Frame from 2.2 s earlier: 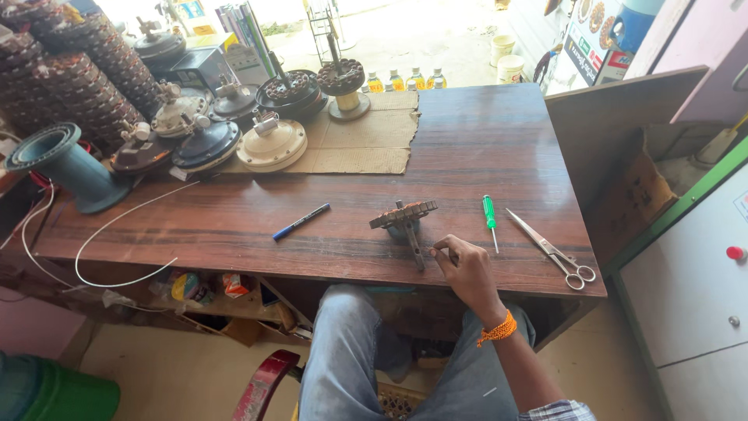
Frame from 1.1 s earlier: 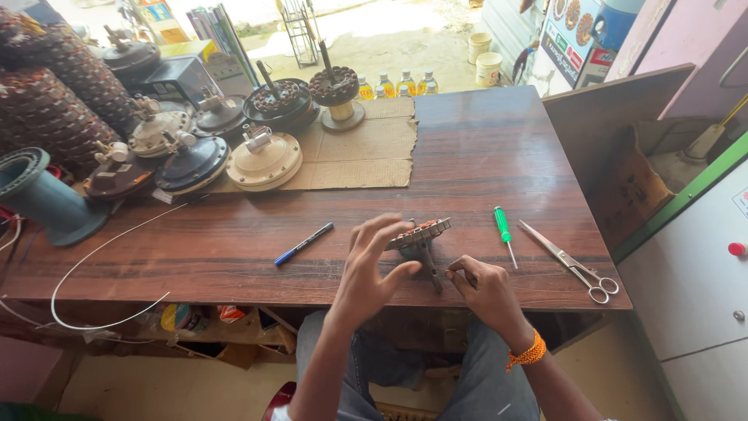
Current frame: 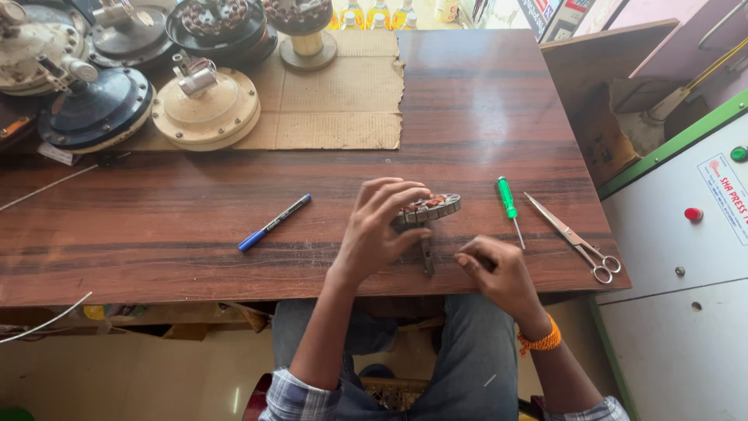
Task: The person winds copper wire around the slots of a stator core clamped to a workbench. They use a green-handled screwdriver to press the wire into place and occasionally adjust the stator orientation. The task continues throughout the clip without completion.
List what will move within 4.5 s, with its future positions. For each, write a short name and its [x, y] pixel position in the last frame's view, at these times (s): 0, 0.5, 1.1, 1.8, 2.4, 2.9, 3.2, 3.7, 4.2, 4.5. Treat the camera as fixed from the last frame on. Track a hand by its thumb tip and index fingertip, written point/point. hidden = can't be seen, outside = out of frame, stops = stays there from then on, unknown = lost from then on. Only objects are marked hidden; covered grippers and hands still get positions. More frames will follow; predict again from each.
stator core with copper coils and shaft: [425, 212] [407, 214] [413, 218] [412, 226] [407, 227] [410, 224] [411, 224] [408, 225] [407, 224] [402, 224]
thin copper wire: [455, 255] [454, 236] [432, 239] [414, 251] hidden hidden hidden hidden hidden hidden
left hand: [430, 227]/[421, 189] [395, 232]/[387, 199] [411, 232]/[411, 206] [417, 243]/[413, 211] [417, 251]/[409, 215] [406, 236]/[408, 214] [409, 237]/[411, 212] [409, 240]/[410, 214] [409, 238]/[408, 212] [404, 225]/[392, 186]
right hand: [458, 255]/[460, 254] [459, 238]/[459, 234] [428, 242]/[432, 237] [416, 257]/[420, 248] [440, 281]/[446, 272] [496, 269]/[486, 276] [509, 255]/[495, 263] [510, 205]/[498, 224] [487, 165]/[474, 185] [438, 148]/[429, 164]

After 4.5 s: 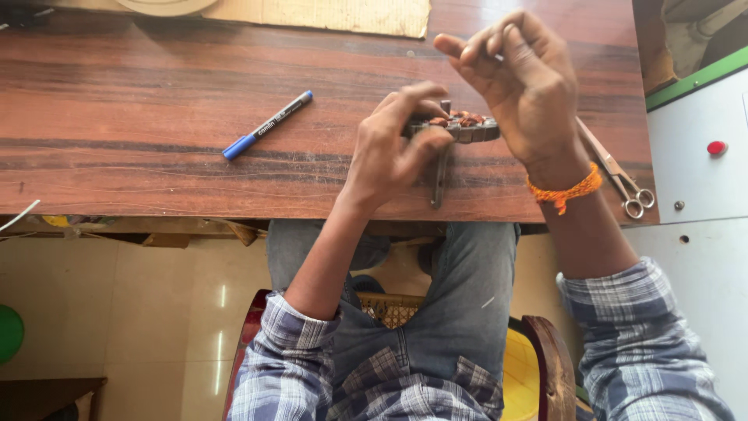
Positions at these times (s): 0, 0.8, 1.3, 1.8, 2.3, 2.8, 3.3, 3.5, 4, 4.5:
stator core with copper coils and shaft: [450, 129] [453, 130] [457, 127] [464, 132] [462, 134] [466, 135] [467, 132] [461, 135] [469, 137] [470, 142]
thin copper wire: hidden [454, 129] [454, 151] hidden hidden hidden hidden hidden [465, 168] hidden
left hand: [455, 131]/[443, 77] [461, 118]/[468, 115] [460, 112]/[477, 108] [470, 150]/[476, 116] [464, 149]/[470, 118] [477, 145]/[473, 111] [479, 115]/[488, 111] [469, 119]/[483, 111] [479, 124]/[488, 103] [479, 156]/[482, 129]
right hand: [519, 23]/[502, 47] [505, 157]/[484, 174] [482, 175]/[465, 188] [602, 148]/[577, 166] [586, 92]/[561, 125] [562, 44]/[544, 67] [565, 47]/[553, 67] [558, 111]/[539, 138] [492, 172]/[479, 185] [593, 142]/[571, 161]

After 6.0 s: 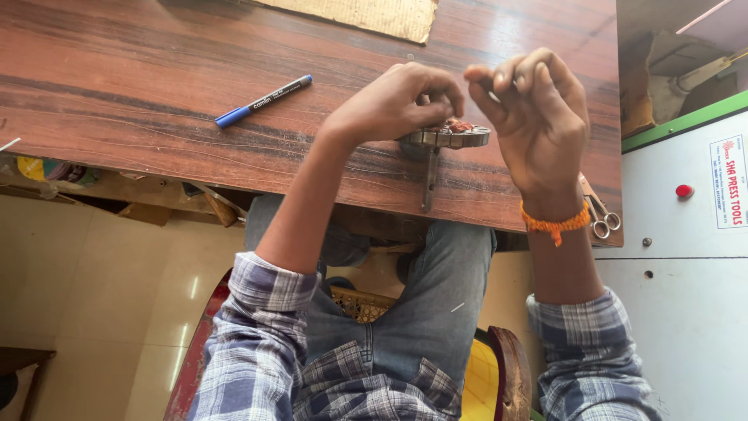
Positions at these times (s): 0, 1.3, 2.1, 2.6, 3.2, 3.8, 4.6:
stator core with copper coils and shaft: [442, 136] [441, 137] [434, 140] [432, 139] [437, 140] [433, 140] [425, 138]
left hand: [448, 111]/[458, 103] [456, 159]/[468, 114] [443, 150]/[450, 121] [436, 149]/[448, 119] [443, 149]/[448, 123] [442, 150]/[444, 123] [443, 129]/[458, 117]
right hand: [545, 65]/[525, 88] [492, 181]/[476, 193] [530, 95]/[509, 123] [538, 88]/[520, 117] [543, 105]/[525, 138] [520, 68]/[504, 93] [502, 101]/[486, 124]

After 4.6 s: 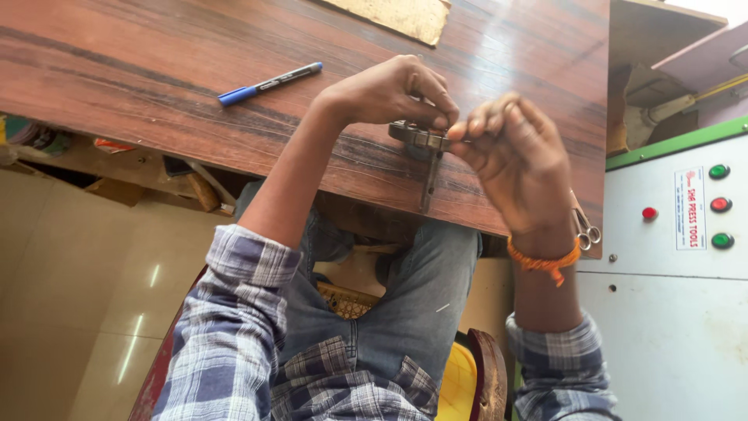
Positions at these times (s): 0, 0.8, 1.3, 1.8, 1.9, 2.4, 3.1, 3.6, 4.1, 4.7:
green-handled screwdriver: [526, 152] [526, 152] [526, 152] [526, 152] [526, 152] [526, 152] [526, 152] [526, 152] [522, 157] [524, 216]
thin copper wire: hidden [481, 193] [470, 224] hidden hidden hidden hidden hidden hidden hidden
left hand: [455, 130]/[470, 120] [456, 158]/[465, 130] [447, 160]/[458, 128] [446, 163]/[459, 130] [446, 162]/[458, 130] [444, 159]/[453, 130] [427, 158]/[438, 132] [431, 156]/[440, 130] [435, 159]/[444, 131] [450, 214]/[432, 190]
right hand: [519, 108]/[501, 129] [502, 203]/[485, 215] [485, 238]/[478, 241] [569, 197]/[552, 157] [585, 190]/[569, 156] [623, 230]/[603, 231] [509, 214]/[489, 221] [538, 206]/[522, 210] [523, 155]/[522, 144] [521, 220]/[537, 204]

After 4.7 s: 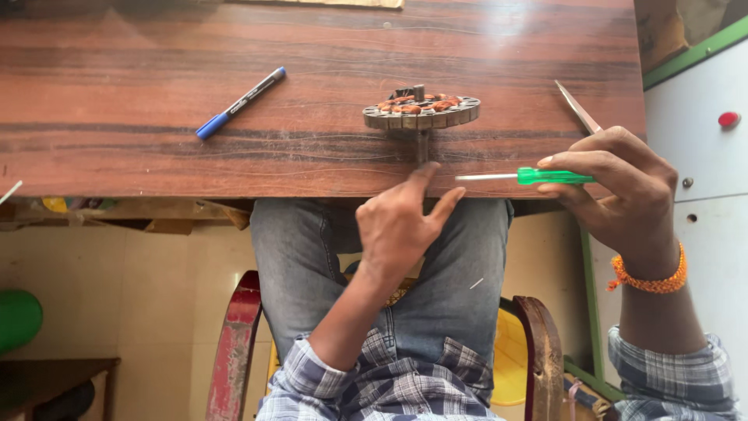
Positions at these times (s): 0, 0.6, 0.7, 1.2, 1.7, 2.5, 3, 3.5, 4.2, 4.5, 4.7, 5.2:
green-handled screwdriver: [533, 177] [538, 168] [549, 158] [549, 125] [565, 90] [525, 178] [490, 205] [538, 138] [516, 74] stops
thin copper wire: hidden [486, 214] [484, 213] [492, 226] hidden hidden hidden hidden hidden hidden [510, 182] [516, 172]
left hand: [456, 188]/[432, 167] [481, 238]/[474, 229] [480, 243]/[476, 235] [479, 266]/[492, 247] [480, 303]/[490, 289] [490, 344]/[504, 331] [490, 346]/[501, 332] [482, 365]/[499, 352] [484, 354]/[500, 346] [489, 335]/[500, 318] [471, 295]/[475, 263] [437, 135]/[432, 104]
right hand: [533, 180]/[548, 158] [530, 182]/[543, 152] [545, 173]/[562, 141] [545, 134]/[566, 110] [563, 121]/[585, 94] [535, 190]/[548, 182] [498, 225]/[505, 198] [534, 166]/[548, 139] [518, 140]/[520, 120] [489, 209]/[467, 200] [518, 185]/[515, 182] [528, 172]/[527, 170]

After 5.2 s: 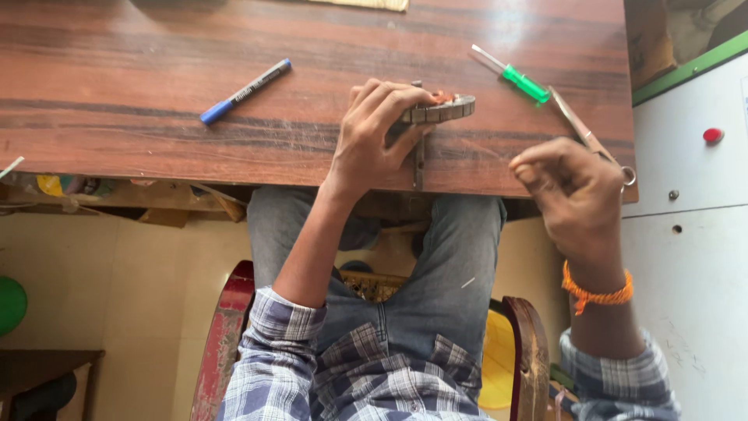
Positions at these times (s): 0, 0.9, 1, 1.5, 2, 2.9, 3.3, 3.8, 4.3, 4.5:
thin copper wire: [507, 164] [466, 74] [456, 70] [447, 56] [463, 92] [427, 35] [430, 68] [466, 103] [499, 135] [495, 134]
left hand: [433, 126]/[430, 95] [430, 122]/[422, 87] [432, 121]/[423, 87] [433, 121]/[422, 88] [436, 119]/[421, 87] [429, 67]/[415, 46] [429, 87]/[448, 82] [433, 93]/[442, 92] [436, 121]/[438, 80] [353, 30]/[375, 23]
right hand: [518, 164]/[517, 162] [496, 56]/[493, 56] [484, 51]/[484, 53] [471, 22]/[471, 31] [485, 83]/[491, 88] [428, 2]/outside [436, 53]/[447, 47] [421, 157]/[422, 155] [514, 139]/[518, 137] [514, 134]/[522, 133]

